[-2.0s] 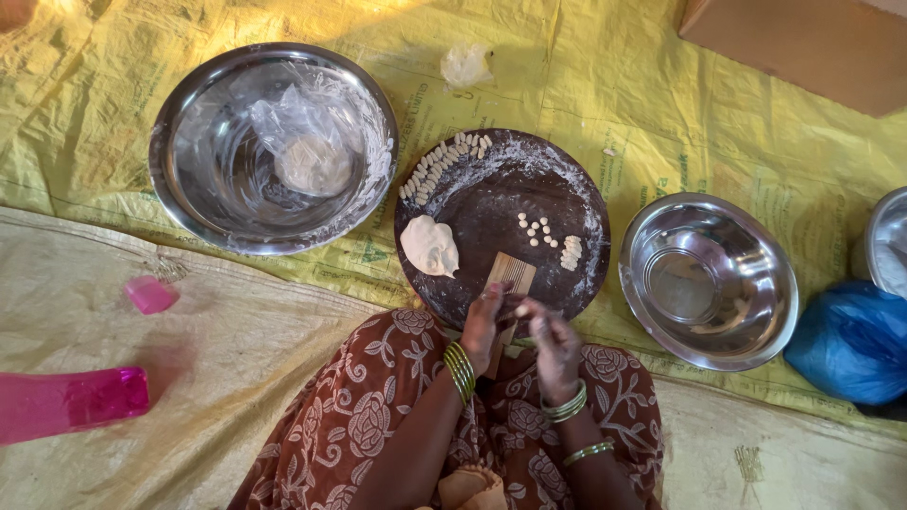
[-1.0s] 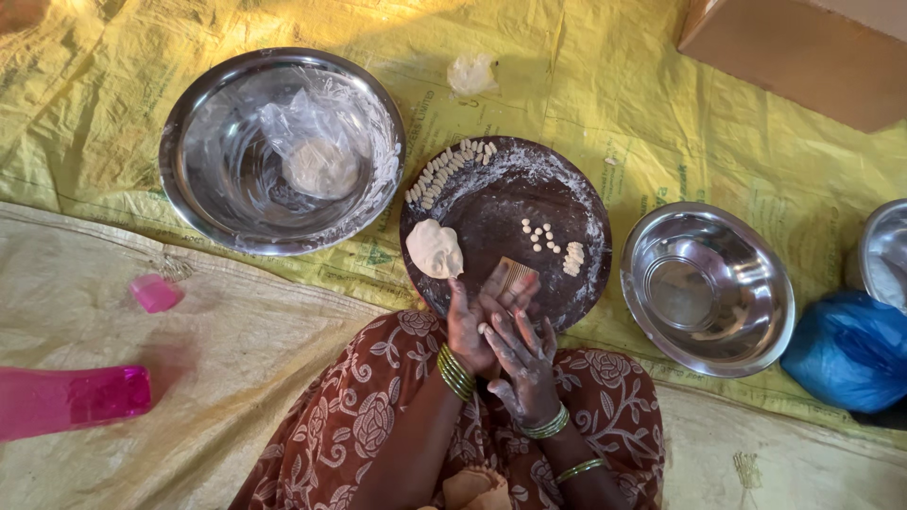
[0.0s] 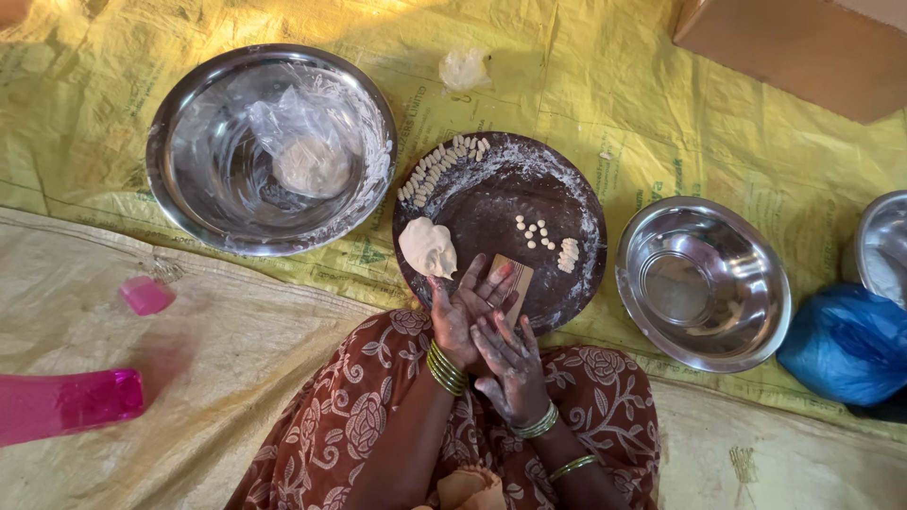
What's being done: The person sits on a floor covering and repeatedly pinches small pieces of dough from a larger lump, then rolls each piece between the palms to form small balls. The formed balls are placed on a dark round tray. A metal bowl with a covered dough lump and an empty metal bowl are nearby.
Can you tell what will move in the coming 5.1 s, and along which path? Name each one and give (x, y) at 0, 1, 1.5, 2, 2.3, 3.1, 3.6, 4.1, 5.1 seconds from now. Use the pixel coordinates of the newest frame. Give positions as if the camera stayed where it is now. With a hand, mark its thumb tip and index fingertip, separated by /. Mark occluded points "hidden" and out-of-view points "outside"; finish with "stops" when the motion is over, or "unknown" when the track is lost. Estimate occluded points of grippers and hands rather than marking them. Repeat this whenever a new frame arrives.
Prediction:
small dough piece: hidden hidden (518, 327) (533, 310) (532, 311) (528, 315) (525, 317) hidden hidden
left hand: (429, 275)/(488, 257) (455, 279)/(511, 272) (446, 284)/(488, 279) (451, 294)/(489, 300) (497, 300)/(506, 294) (511, 310)/(514, 310) (483, 292)/(496, 291) (481, 293)/(499, 300) (414, 281)/(428, 269)
right hand: (478, 380)/(478, 325) (496, 366)/(494, 324) (527, 329)/(518, 325) (541, 315)/(536, 301) (541, 312)/(530, 307) (527, 321)/(520, 317) (531, 318)/(529, 312) (548, 265)/(560, 289) (486, 281)/(485, 279)

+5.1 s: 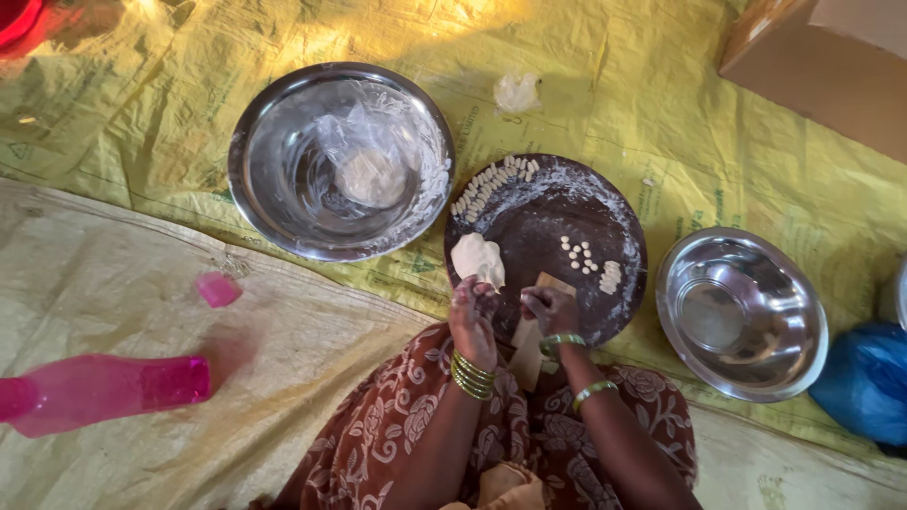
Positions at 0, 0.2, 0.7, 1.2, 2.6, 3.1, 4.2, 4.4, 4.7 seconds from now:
left hand: (462, 289)/(475, 279) (433, 292)/(461, 279) (437, 283)/(468, 284) (456, 283)/(497, 275) (485, 316)/(550, 303) (491, 319)/(555, 305) (482, 323)/(512, 314) (488, 328)/(512, 329) (468, 320)/(496, 302)
right hand: (527, 294)/(525, 292) (507, 284)/(510, 281) (501, 294)/(507, 291) (562, 341)/(546, 334) (553, 393)/(523, 364) (565, 392)/(532, 360) (559, 336)/(561, 328) (586, 300)/(600, 295) (521, 301)/(526, 296)

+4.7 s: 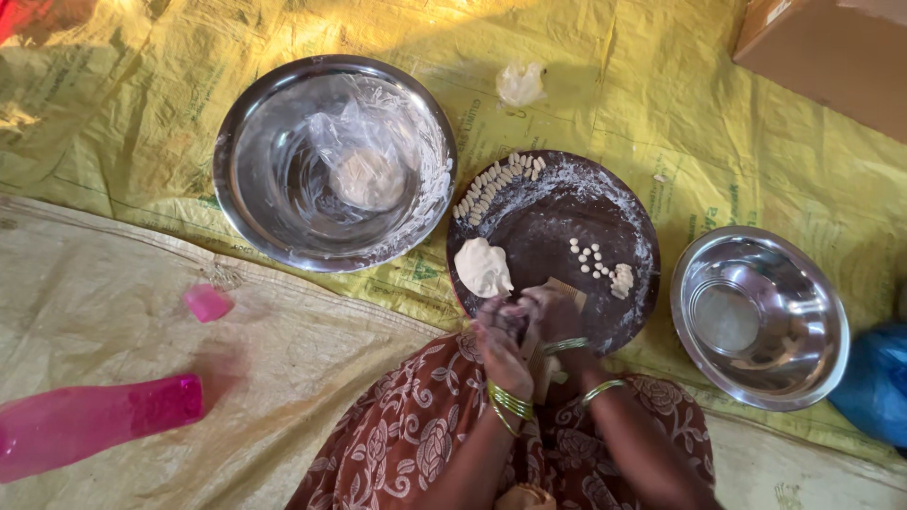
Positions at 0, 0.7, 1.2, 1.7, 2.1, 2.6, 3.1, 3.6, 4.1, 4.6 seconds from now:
small dough piece: hidden hidden (544, 338) hidden hidden hidden hidden (599, 402) hidden hidden
left hand: (470, 322)/(499, 302) (443, 303)/(481, 297) (451, 297)/(490, 283) (526, 333)/(560, 291) (541, 354)/(596, 345) (518, 352)/(561, 322) (484, 328)/(544, 304) (489, 324)/(542, 301) (459, 322)/(499, 296) (417, 307)/(446, 286)
right hand: (524, 297)/(529, 291) (507, 320)/(513, 313) (563, 352)/(539, 336) (541, 411)/(545, 344) (560, 366)/(593, 332) (513, 400)/(523, 354) (555, 410)/(544, 391) (609, 402)/(592, 395) (610, 317)/(613, 313) (549, 315)/(548, 312)

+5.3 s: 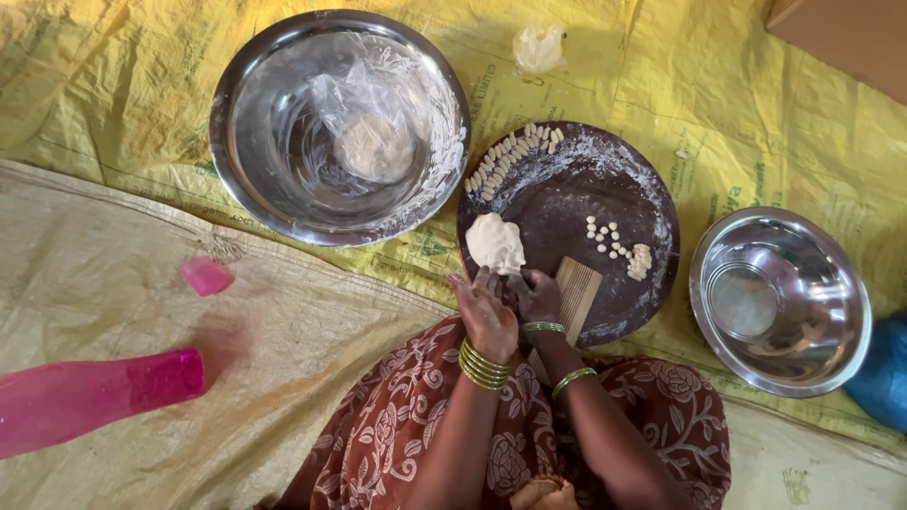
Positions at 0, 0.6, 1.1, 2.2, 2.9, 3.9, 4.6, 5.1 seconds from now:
small dough piece: hidden (508, 281) (547, 336) hidden hidden hidden hidden hidden
left hand: (451, 277)/(486, 270) (455, 273)/(490, 270) (479, 279)/(529, 266) (552, 320)/(584, 302) (518, 290)/(586, 275) (512, 291)/(585, 271) (495, 296)/(556, 272) (438, 290)/(478, 262)
right hand: (513, 277)/(515, 279) (513, 288)/(517, 289) (577, 358)/(549, 334) (554, 415)/(584, 331) (576, 417)/(572, 327) (556, 430)/(572, 351) (554, 380)/(545, 362) (599, 293)/(595, 294)

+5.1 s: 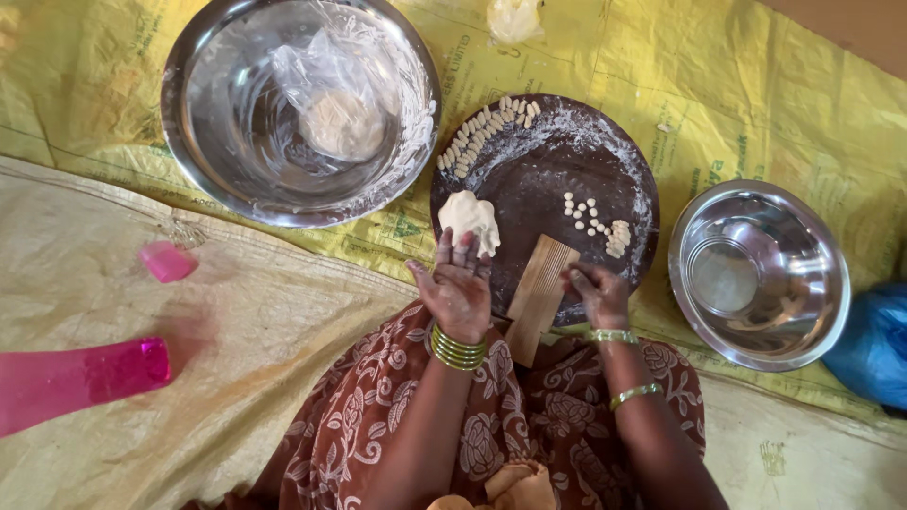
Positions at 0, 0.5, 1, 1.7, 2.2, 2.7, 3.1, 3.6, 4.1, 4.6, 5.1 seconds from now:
small dough piece: hidden hidden hidden hidden (519, 321) (507, 321) (500, 320) (564, 265) (606, 229) (609, 210) (609, 210)
left hand: (407, 262)/(450, 234) (421, 259)/(464, 232) (396, 267)/(428, 239) (419, 260)/(455, 243) (469, 246)/(533, 238) (455, 249)/(533, 231) (441, 249)/(522, 222) (445, 247)/(512, 224) (419, 258)/(461, 235) (416, 257)/(449, 240) (432, 250)/(470, 240)
right hand: (574, 265)/(570, 266) (621, 211)/(621, 204) (503, 251)/(509, 244) (508, 267)/(511, 268) (531, 323)/(530, 307) (516, 324)/(517, 316) (523, 322)/(520, 307) (503, 336)/(495, 317) (609, 227)/(623, 227) (505, 238)/(513, 232) (498, 253)/(506, 250)

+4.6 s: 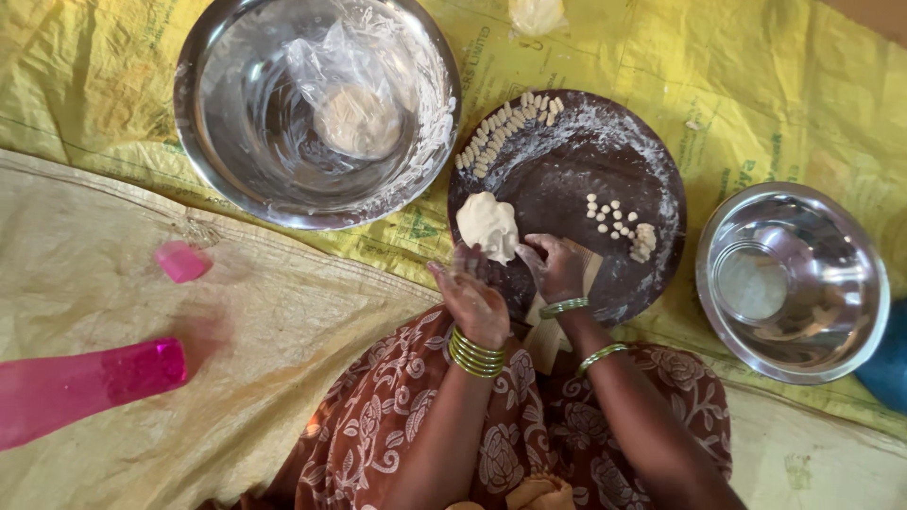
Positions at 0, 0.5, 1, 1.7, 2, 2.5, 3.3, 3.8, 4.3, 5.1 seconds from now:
small dough piece: hidden hidden (547, 318) (542, 329) hidden hidden (595, 325) (587, 335) hidden hidden
left hand: (427, 265)/(462, 247) (444, 258)/(483, 247) (458, 254)/(504, 241) (503, 272)/(567, 267) (480, 276)/(548, 256) (466, 275)/(534, 252) (391, 366)/(373, 352) (344, 467)/(324, 460) (361, 394)/(341, 369) (385, 377)/(378, 349)
right hand: (520, 246)/(528, 239) (513, 261)/(521, 258) (542, 327)/(541, 313) (538, 329)/(568, 307) (539, 343)/(531, 331) (537, 351)/(529, 333) (602, 327)/(594, 326) (594, 335)/(596, 337) (569, 242)/(556, 236) (510, 225)/(505, 225)

